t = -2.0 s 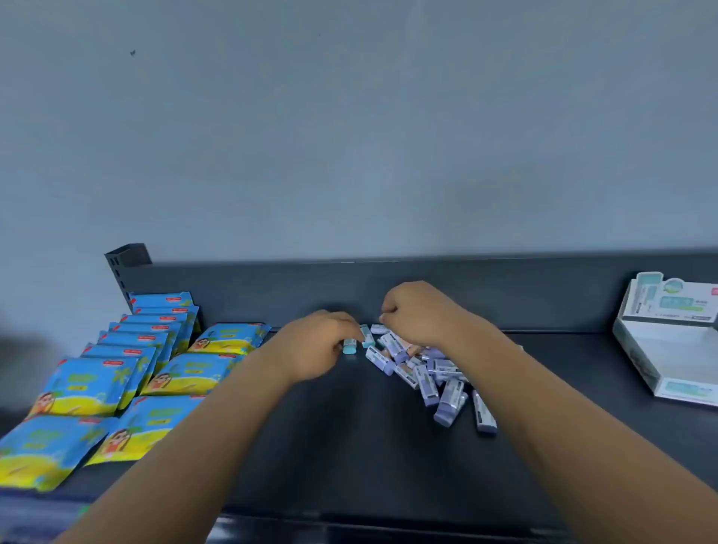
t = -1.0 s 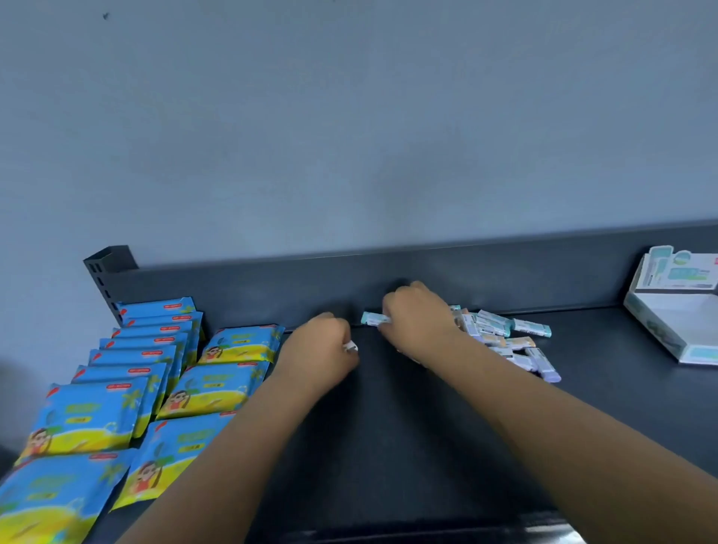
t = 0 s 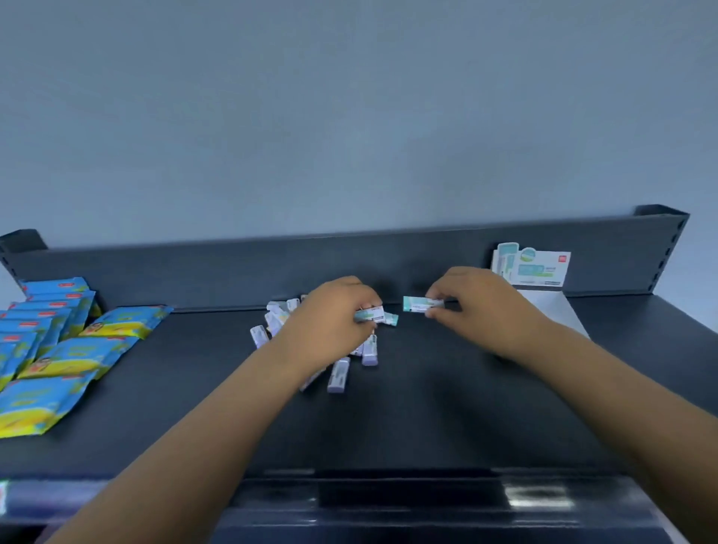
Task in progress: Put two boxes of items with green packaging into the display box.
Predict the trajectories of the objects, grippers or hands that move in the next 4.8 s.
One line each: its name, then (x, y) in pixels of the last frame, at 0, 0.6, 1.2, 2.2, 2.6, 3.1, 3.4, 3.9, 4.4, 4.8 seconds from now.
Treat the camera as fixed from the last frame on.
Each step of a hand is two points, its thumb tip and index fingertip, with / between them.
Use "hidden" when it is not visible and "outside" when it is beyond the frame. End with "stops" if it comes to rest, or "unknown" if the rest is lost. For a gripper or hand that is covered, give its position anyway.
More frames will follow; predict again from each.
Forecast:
green-and-white eraser box: (369, 314) (471, 309) (525, 302) (502, 296) (503, 297) (506, 297) (506, 297) (498, 299) stops
green-and-white eraser box: (422, 304) (529, 294) (559, 284) (529, 290) (522, 293) stops
left hand: (367, 323)/(381, 315) (474, 315)/(483, 306) (521, 299)/(525, 301) (486, 289)/(480, 278) (484, 290)/(481, 283) (490, 290)/(493, 298) (493, 292)/(492, 298) (531, 274)/(511, 283) (475, 304)/(441, 305) (460, 320)/(433, 319)
right hand: (429, 309)/(434, 310) (537, 297)/(538, 296) (570, 285)/(574, 288) (538, 287)/(535, 285) (539, 288)/(540, 289) (545, 287)/(547, 291) (524, 291)/(546, 298) (538, 270)/(540, 282) (511, 303)/(508, 296) (486, 320)/(489, 313)

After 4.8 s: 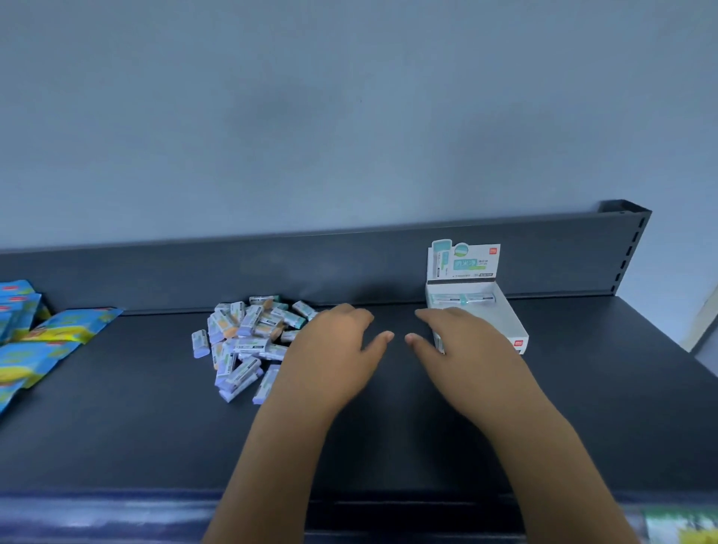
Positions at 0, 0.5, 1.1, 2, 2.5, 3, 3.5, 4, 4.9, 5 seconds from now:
green-and-white eraser box: hidden hidden (296, 310) (272, 268) (280, 277) (348, 278) (387, 272) (441, 277) (446, 291) (445, 293)
green-and-white eraser box: hidden hidden hidden (303, 307) (320, 289) (386, 277) (430, 271) (481, 270) (475, 286) (476, 288)
left hand: (388, 330)/(367, 326) (339, 320)/(336, 314) (286, 319)/(289, 311) (273, 278)/(273, 266) (270, 270)/(276, 262) (343, 284)/(342, 276) (383, 275)/(381, 263) (436, 286)/(438, 273) (442, 291)/(440, 285) (435, 290)/(437, 284)
right hand: (411, 330)/(421, 321) (362, 318)/(364, 302) (305, 294)/(306, 296) (299, 306)/(307, 301) (322, 291)/(322, 281) (393, 280)/(396, 270) (439, 268)/(444, 261) (488, 266)/(491, 258) (487, 286)/(487, 277) (486, 287)/(486, 276)

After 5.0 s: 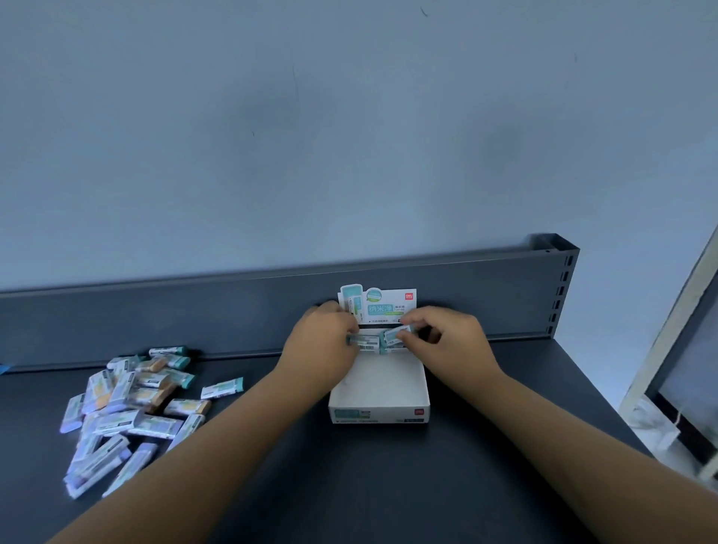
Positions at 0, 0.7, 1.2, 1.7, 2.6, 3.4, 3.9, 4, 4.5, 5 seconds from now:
left hand: (352, 338)/(356, 330) (350, 336)/(350, 342) (357, 338)/(357, 345) (349, 338)/(346, 351) (297, 353)/(284, 349) (206, 361)/(210, 344) (57, 375)/(83, 360) (55, 379)/(81, 372) (71, 414)/(90, 386) (89, 358)/(114, 352)
right hand: (405, 335)/(405, 323) (402, 324)/(401, 331) (400, 326)/(418, 347) (395, 326)/(414, 348) (325, 356)/(341, 332) (218, 382)/(246, 332) (95, 368)/(112, 342) (92, 366)/(101, 346) (179, 359)/(186, 362) (162, 352)/(164, 345)

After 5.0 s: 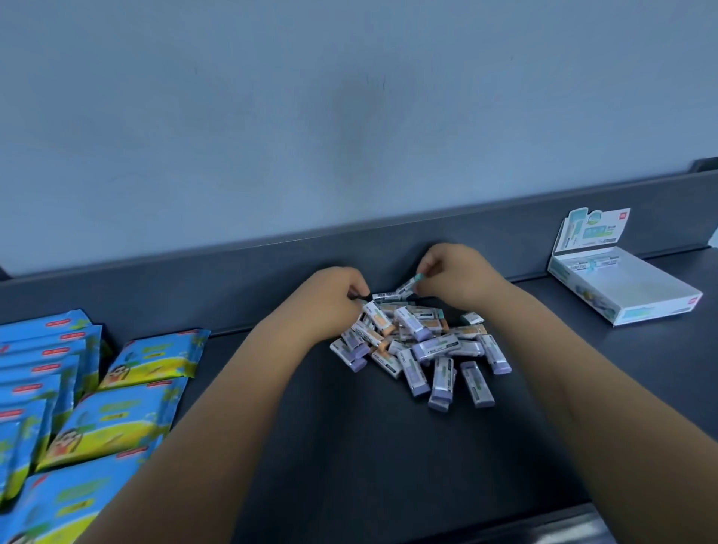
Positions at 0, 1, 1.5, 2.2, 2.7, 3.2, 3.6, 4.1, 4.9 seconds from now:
green-and-white eraser box: hidden (401, 304) (405, 281) (527, 281) (548, 277) (587, 259) (602, 256) (586, 259) (586, 255)
green-and-white eraser box: (411, 284) (430, 291) (452, 285) (550, 274) (581, 278) (639, 252) (632, 236) (618, 248) (613, 251)
left hand: (351, 299)/(366, 293) (382, 294)/(386, 298) (406, 281)/(409, 263) (536, 282)/(534, 271) (566, 286)/(572, 270) (609, 266)/(611, 253) (618, 262)/(619, 246) (587, 263)/(591, 258) (568, 279)/(584, 276)
right hand: (416, 288)/(424, 279) (431, 283)/(425, 284) (440, 288)/(460, 273) (571, 293)/(569, 275) (607, 286)/(593, 276) (661, 257)/(646, 245) (658, 242)/(650, 230) (640, 248)/(633, 231) (634, 251)/(627, 236)

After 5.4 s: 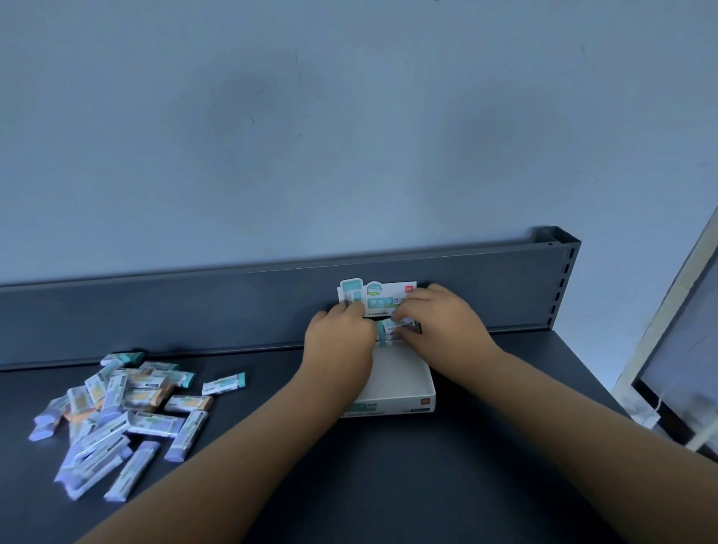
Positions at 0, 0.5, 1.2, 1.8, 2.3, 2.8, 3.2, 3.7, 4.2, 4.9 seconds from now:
left hand: (338, 368)/(352, 358) (360, 330)/(360, 340) (352, 334)/(348, 329) (345, 330)/(348, 332) (349, 305)/(349, 322) (357, 368)/(330, 371) (247, 389)/(233, 373) (168, 401)/(166, 378) (79, 416)/(78, 406) (53, 403)/(67, 385)
right hand: (401, 331)/(399, 323) (394, 325)/(396, 330) (408, 322)/(407, 334) (421, 318)/(420, 332) (422, 313)/(437, 344) (371, 366)/(379, 332) (277, 399)/(309, 374) (189, 423)/(225, 392) (157, 415)/(168, 385) (225, 393)/(222, 391)

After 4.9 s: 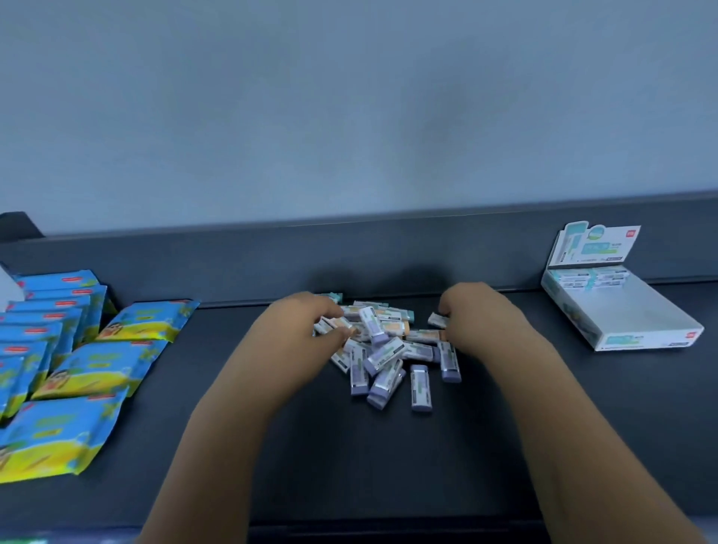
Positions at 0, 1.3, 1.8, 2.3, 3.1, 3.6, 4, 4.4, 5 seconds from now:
green-and-white eraser box: (396, 314) (415, 293) (404, 288) (477, 307) (552, 308) (640, 288) (627, 292) (588, 291) (577, 297)
green-and-white eraser box: (439, 321) (448, 281) (459, 271) (543, 297) (584, 296) outside (669, 247) (642, 264) (629, 268)
left hand: (347, 325)/(345, 312) (409, 289)/(402, 282) (401, 282)/(413, 276) (486, 311)/(494, 288) (571, 313)/(578, 300) (654, 299)/(668, 283) (647, 300)/(644, 283) (605, 298)/(599, 284) (591, 294)/(595, 297)
right hand: (459, 328)/(452, 327) (458, 276)/(456, 269) (458, 276)/(472, 270) (545, 307)/(550, 290) (589, 308)/(590, 294) outside (690, 251)/(677, 250) (648, 273)/(649, 257) (638, 279)/(638, 258)

